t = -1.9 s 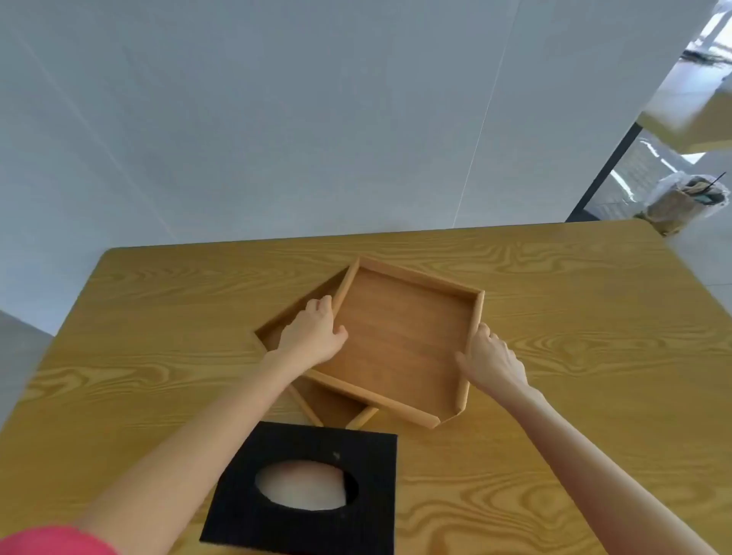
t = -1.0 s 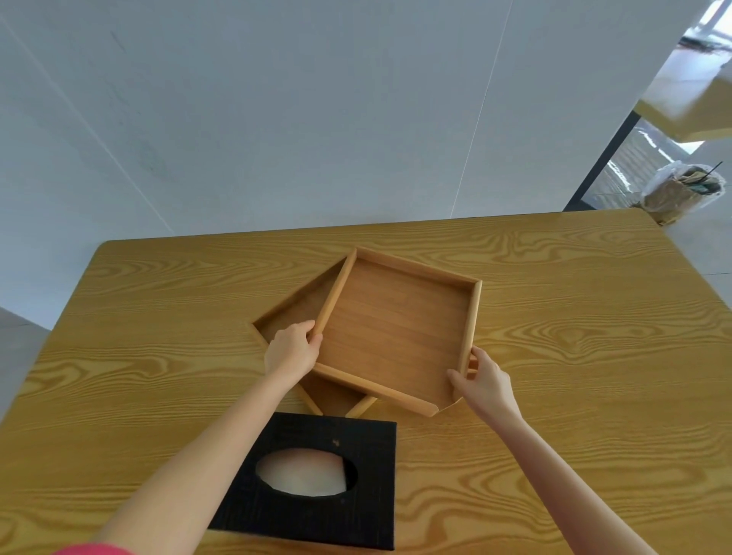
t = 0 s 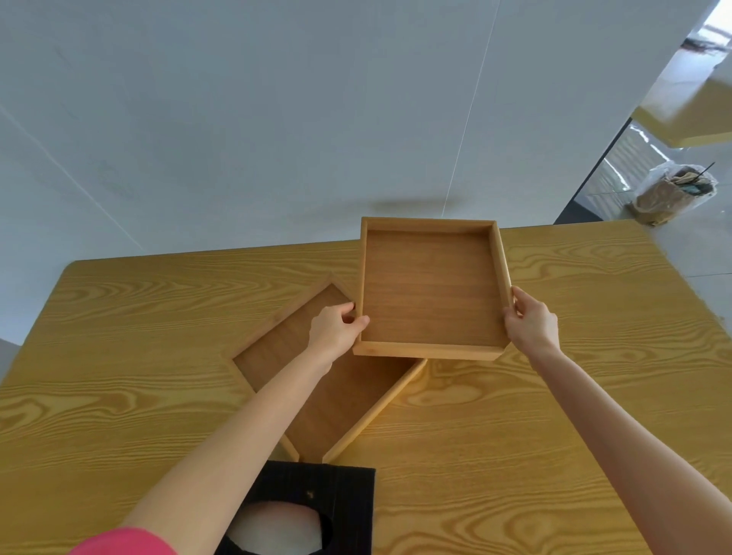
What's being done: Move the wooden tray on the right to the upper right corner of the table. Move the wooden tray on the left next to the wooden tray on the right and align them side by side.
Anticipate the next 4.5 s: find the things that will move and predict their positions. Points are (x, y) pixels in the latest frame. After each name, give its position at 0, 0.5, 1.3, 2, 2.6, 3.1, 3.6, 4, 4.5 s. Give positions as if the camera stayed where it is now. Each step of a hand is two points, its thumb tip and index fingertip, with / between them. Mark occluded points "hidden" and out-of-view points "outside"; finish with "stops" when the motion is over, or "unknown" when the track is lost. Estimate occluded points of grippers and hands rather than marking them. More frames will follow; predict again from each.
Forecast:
square wooden tray: (431, 288) (435, 286) (419, 282) (422, 282) (411, 294) (379, 320) (380, 322) (380, 315) (373, 286)
square wooden tray: (326, 372) (326, 372) (326, 372) (323, 364) (264, 339) (239, 330) stops
left hand: (368, 316)/(352, 300) (377, 309)/(362, 298) (366, 300)/(351, 296) (390, 404)/(370, 351) (282, 401)/(295, 350) (245, 391)/(269, 353) (325, 376)/(327, 341) (343, 367)/(348, 355) (341, 338)/(343, 333)
right hand: (510, 306)/(514, 286) (507, 300)/(509, 283) (472, 295)/(479, 271) (411, 332)/(403, 319) (395, 343)/(384, 333) (362, 380)/(353, 369) (391, 383)/(373, 363) (399, 363)/(374, 351) (393, 334)/(373, 325)

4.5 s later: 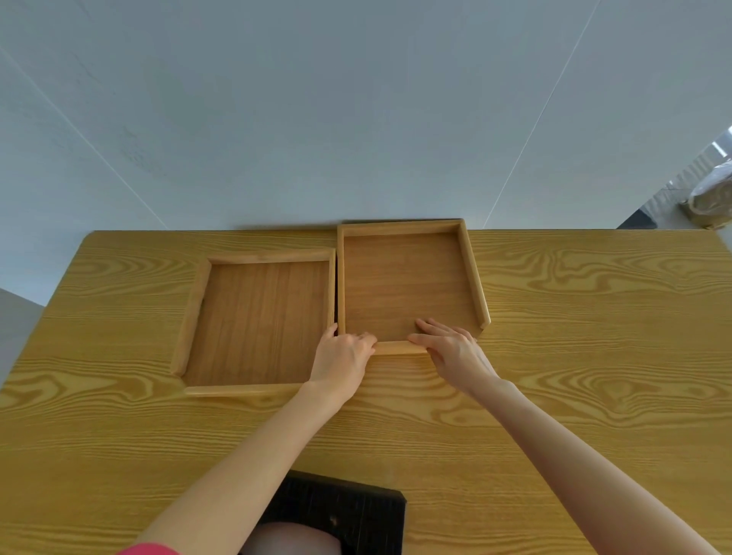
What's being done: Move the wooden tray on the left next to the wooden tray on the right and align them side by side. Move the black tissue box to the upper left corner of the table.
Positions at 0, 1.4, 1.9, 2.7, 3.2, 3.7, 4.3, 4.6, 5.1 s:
square wooden tray: (260, 322) (261, 323) (261, 323) (270, 285) stops
black tissue box: (318, 528) (318, 528) (318, 528) (318, 528) (318, 528) (318, 528) (318, 528) (310, 546) (300, 523)
left hand: (372, 343)/(373, 336) (294, 382)/(287, 340) (240, 403)/(255, 372) (237, 341)/(263, 324) (244, 339)/(262, 322) (246, 339)/(263, 323) (267, 469)/(274, 415) (267, 523)/(257, 436) (241, 504)/(222, 431)
right hand: (429, 342)/(407, 330) (323, 381)/(308, 344) (299, 390)/(289, 368) (319, 360)/(301, 346) (324, 356)/(312, 317) (339, 341)/(334, 301) (292, 450)/(314, 387) (304, 527)/(319, 461) (307, 500)/(314, 449)

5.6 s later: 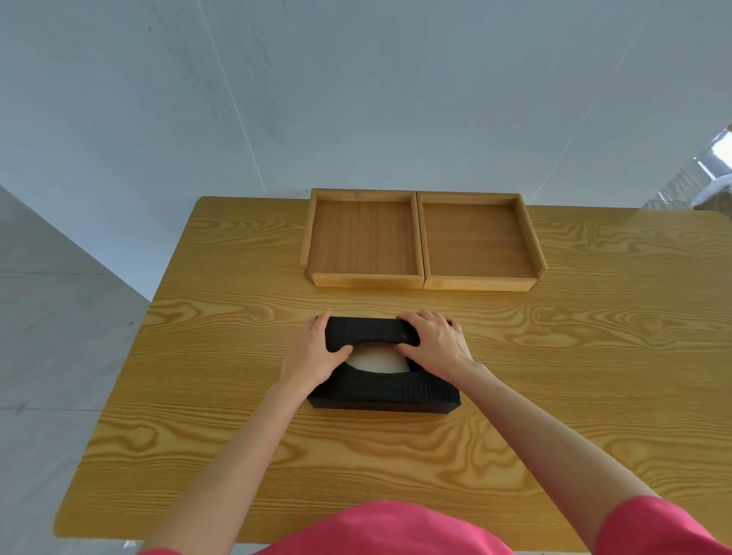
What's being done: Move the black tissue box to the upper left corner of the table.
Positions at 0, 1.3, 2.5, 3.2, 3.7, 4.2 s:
black tissue box: (383, 364) (340, 354) (241, 273) (240, 269) (239, 234) (241, 207)
left hand: (352, 341)/(328, 304) (279, 350)/(271, 345) (184, 255)/(177, 255) (224, 271)/(206, 265) (227, 233)/(212, 228) (231, 219)/(212, 191)
right hand: (396, 339)/(398, 310) (387, 341)/(393, 334) (261, 253)/(278, 247) (251, 300)/(256, 247) (253, 249)/(255, 213) (252, 222)/(256, 188)

